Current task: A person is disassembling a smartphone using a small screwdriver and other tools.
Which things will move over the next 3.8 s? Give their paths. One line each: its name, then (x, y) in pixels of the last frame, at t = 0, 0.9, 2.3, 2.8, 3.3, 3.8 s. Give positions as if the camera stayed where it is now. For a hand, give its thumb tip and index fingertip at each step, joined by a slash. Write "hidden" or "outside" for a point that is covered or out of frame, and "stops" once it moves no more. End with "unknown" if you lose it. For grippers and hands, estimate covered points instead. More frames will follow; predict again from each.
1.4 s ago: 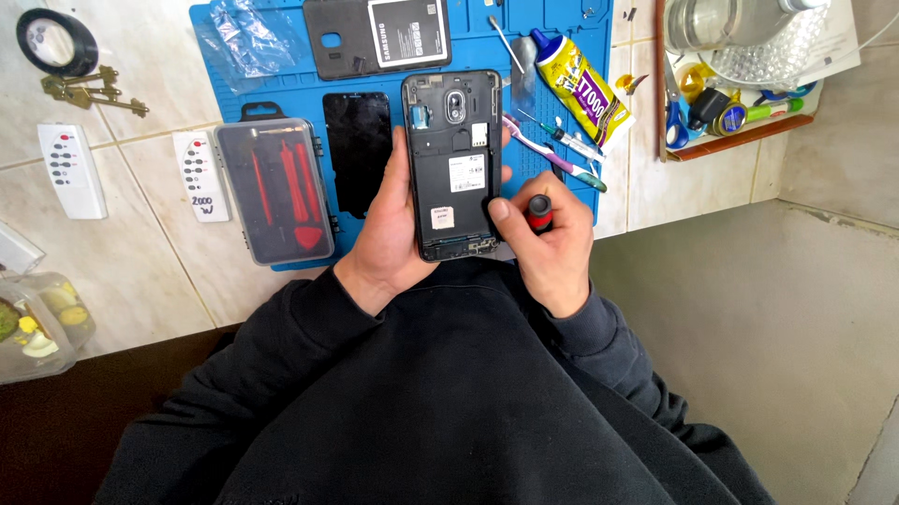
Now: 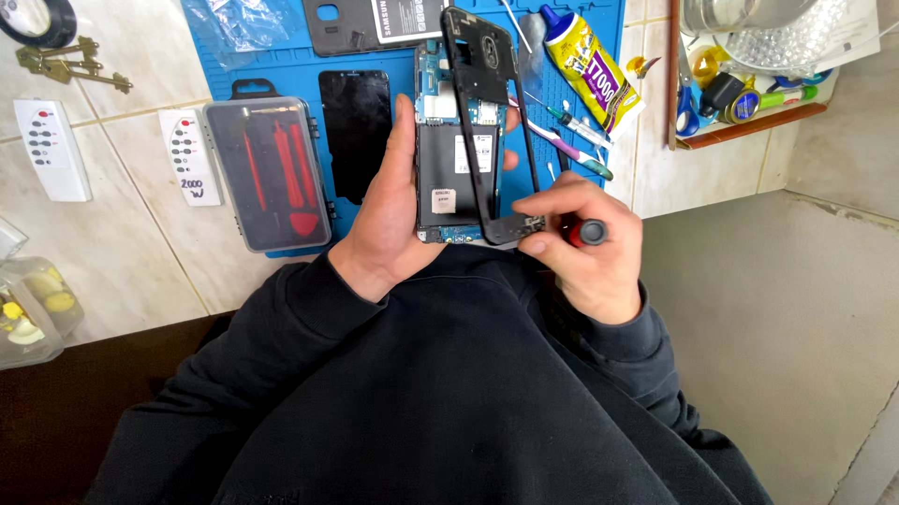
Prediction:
opened smartphone body: (458, 143) (460, 145) (460, 147) (454, 147) (436, 150) (372, 140)
black plastic phone midframe: (494, 126) (500, 126) (460, 139) (454, 141) (487, 123) (509, 108)
small red and black screwdriver: (583, 233) (596, 237) (540, 252) (548, 246) (629, 220) (621, 180)
left hand: (403, 107)/(503, 103) (404, 103)/(511, 104) (394, 113)/(509, 105) (393, 112)/(487, 102) (377, 115)/(463, 86) (291, 107)/(404, 77)
right hand: (519, 235)/(526, 207) (527, 237)/(536, 207) (481, 259)/(519, 209) (487, 248)/(491, 217) (577, 208)/(580, 201) (573, 176)/(584, 177)

